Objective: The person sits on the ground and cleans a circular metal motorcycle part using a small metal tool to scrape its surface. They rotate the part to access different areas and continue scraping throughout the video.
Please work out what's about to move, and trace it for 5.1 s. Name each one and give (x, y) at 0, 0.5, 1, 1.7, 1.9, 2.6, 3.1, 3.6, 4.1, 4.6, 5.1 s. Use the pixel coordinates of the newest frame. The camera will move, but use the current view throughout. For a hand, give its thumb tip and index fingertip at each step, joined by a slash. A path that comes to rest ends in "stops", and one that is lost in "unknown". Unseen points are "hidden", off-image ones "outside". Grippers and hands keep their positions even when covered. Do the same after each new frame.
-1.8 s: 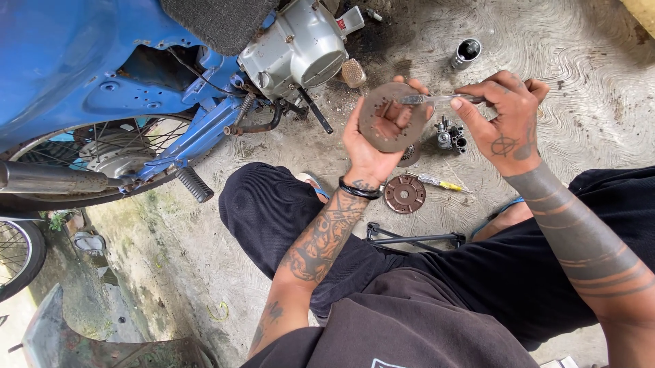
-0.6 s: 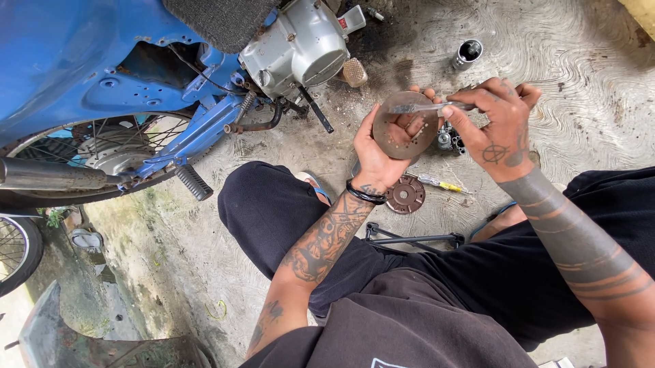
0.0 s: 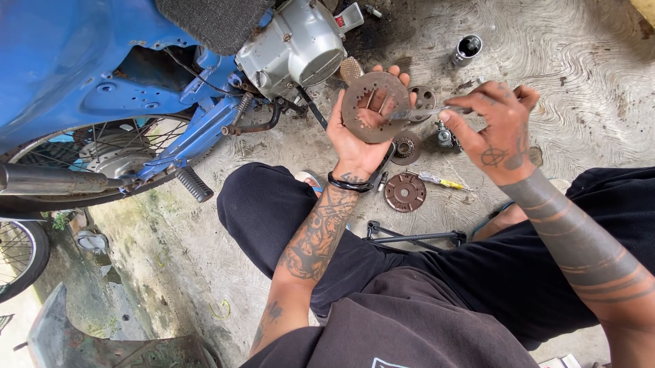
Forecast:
round brown metal clutch plate: (376, 107) (410, 129) (405, 127) (406, 127) (391, 116) (398, 123) (379, 110) (385, 113) (401, 127) stops
small metal scraping brush: (430, 112) (418, 115) (418, 117) (423, 108) (407, 132) (439, 89) (410, 127) (438, 92) (422, 106) (420, 105) (425, 101)
left hand: (344, 91)/(380, 69) (384, 108)/(418, 95) (381, 100)/(413, 90) (379, 104)/(415, 91) (362, 95)/(398, 80) (371, 101)/(406, 87) (348, 92)/(382, 72) (354, 95)/(391, 77) (375, 104)/(411, 91) stops
right hand: (438, 114)/(448, 104) (430, 114)/(437, 103) (430, 115)/(438, 109) (432, 112)/(440, 104) (419, 133)/(424, 124) (449, 94)/(456, 88) (423, 127)/(430, 119) (449, 94)/(458, 89) (431, 108)/(440, 97) (430, 104)/(442, 101) (431, 104)/(442, 102)

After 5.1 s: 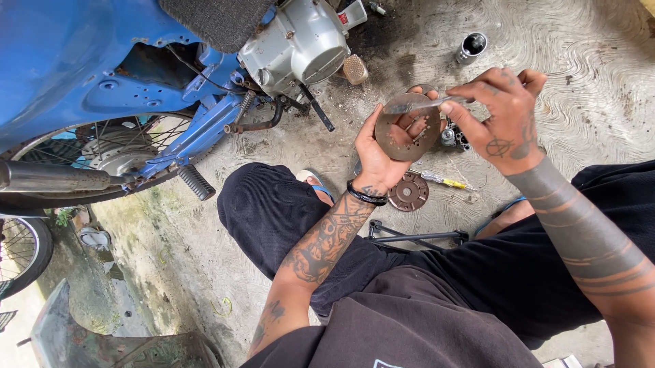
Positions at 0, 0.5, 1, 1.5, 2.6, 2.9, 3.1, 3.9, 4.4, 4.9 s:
round brown metal clutch plate: (407, 127) (403, 126) (377, 111) (383, 112) (369, 106) (399, 121) (399, 123) (402, 124) (385, 114) (371, 108)
small metal scraping brush: (430, 102) (411, 124) (441, 90) (406, 137) (433, 108) (438, 94) (411, 126) (442, 92) (413, 126) (465, 78)
left hand: (381, 101)/(416, 88) (374, 100)/(407, 87) (346, 94)/(383, 72) (353, 94)/(389, 76) (337, 89)/(374, 68) (371, 100)/(408, 86) (371, 101)/(409, 86) (373, 101)/(411, 88) (353, 94)/(390, 75) (337, 91)/(375, 70)
right hand: (436, 105)/(447, 103) (420, 121)/(431, 118) (452, 93)/(462, 88) (417, 136)/(423, 122) (442, 112)/(450, 100) (448, 99)/(455, 90) (423, 127)/(429, 115) (452, 94)/(459, 88) (425, 124)/(432, 116) (466, 85)/(480, 73)

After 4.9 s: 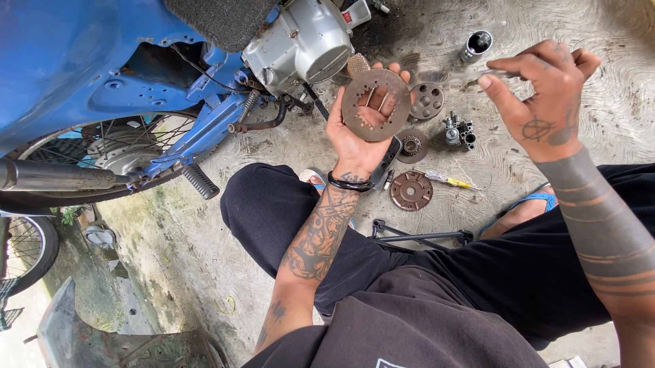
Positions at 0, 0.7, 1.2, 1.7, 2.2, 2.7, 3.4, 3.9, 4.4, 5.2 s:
round brown metal clutch plate: (376, 105) (382, 107) (405, 122) (380, 108) (405, 125) (379, 109) (386, 113) (407, 126) (380, 110) (381, 109)
small metal scraping brush: (471, 75) (426, 123) (449, 89) (421, 127) (441, 92) (433, 112) (419, 127) (444, 89) (434, 108) (442, 101)
left hand: (342, 88)/(380, 67) (351, 90)/(387, 70) (378, 101)/(414, 87) (349, 91)/(386, 72) (379, 102)/(417, 89) (349, 92)/(384, 73) (356, 95)/(391, 77) (377, 103)/(412, 96) (350, 91)/(386, 73) (353, 92)/(389, 73)
right hand: (473, 82)/(486, 70) (439, 122)/(446, 110) (460, 95)/(471, 85) (434, 127)/(441, 116) (454, 97)/(463, 89) (447, 113)/(456, 103) (431, 125)/(435, 115) (452, 96)/(461, 86) (444, 112)/(452, 101) (447, 106)/(457, 96)

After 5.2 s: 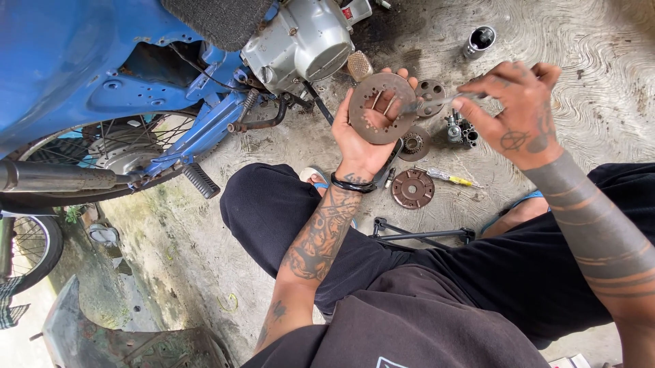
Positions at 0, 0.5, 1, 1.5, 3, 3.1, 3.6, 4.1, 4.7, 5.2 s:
round brown metal clutch plate: (382, 108) (409, 126) (388, 112) (393, 114) (407, 118) (411, 120) (418, 122) (416, 122) (423, 126) (422, 126)
small metal scraping brush: (443, 99) (421, 117) (457, 85) (424, 131) (483, 113) (476, 127) (465, 150) (453, 152) (517, 97) (445, 111)
left hand: (353, 91)/(390, 71) (383, 104)/(420, 92) (360, 92)/(397, 76) (368, 91)/(400, 80) (376, 93)/(426, 84) (380, 94)/(431, 86) (385, 95)/(435, 88) (382, 96)/(434, 86) (387, 98)/(439, 88) (393, 99)/(435, 87)
right hand: (449, 104)/(459, 94) (432, 118)/(439, 107) (466, 90)/(477, 77) (438, 130)/(444, 117) (491, 119)/(503, 103) (486, 133)/(494, 114) (482, 152)/(489, 137) (469, 151)/(479, 138) (523, 106)/(534, 98) (458, 113)/(469, 102)

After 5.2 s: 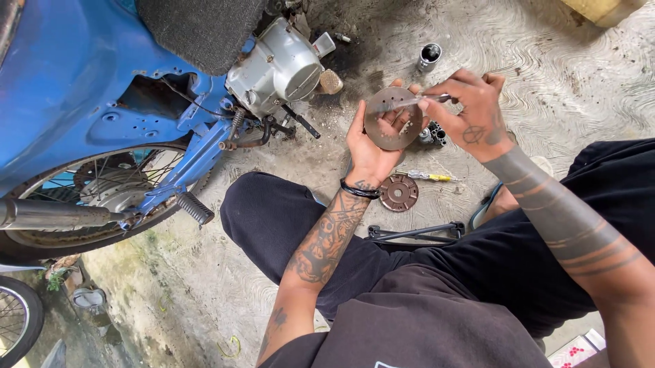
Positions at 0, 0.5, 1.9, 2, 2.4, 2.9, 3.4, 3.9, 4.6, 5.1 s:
round brown metal clutch plate: (393, 119) (385, 118) (360, 105) (360, 105) (383, 115) (364, 107) (379, 112) (371, 110) (380, 114) (358, 106)
small metal scraping brush: (409, 102) (390, 110) (398, 122) (409, 110) (412, 94) (395, 120) (414, 91) (389, 109) (410, 86) (404, 107)
left hand: (364, 99)/(397, 84) (357, 100)/(389, 86) (329, 94)/(359, 74) (328, 93)/(360, 73) (353, 98)/(386, 83) (334, 93)/(365, 74) (351, 98)/(382, 82) (343, 95)/(374, 79) (353, 98)/(386, 84) (329, 94)/(359, 75)
right hand: (420, 100)/(428, 93) (400, 105)/(405, 101) (409, 122)/(414, 112) (417, 112)/(423, 100) (422, 94)/(428, 88) (406, 118)/(411, 107) (422, 94)/(428, 84) (399, 108)/(400, 97) (418, 87)/(423, 79) (411, 109)/(414, 97)

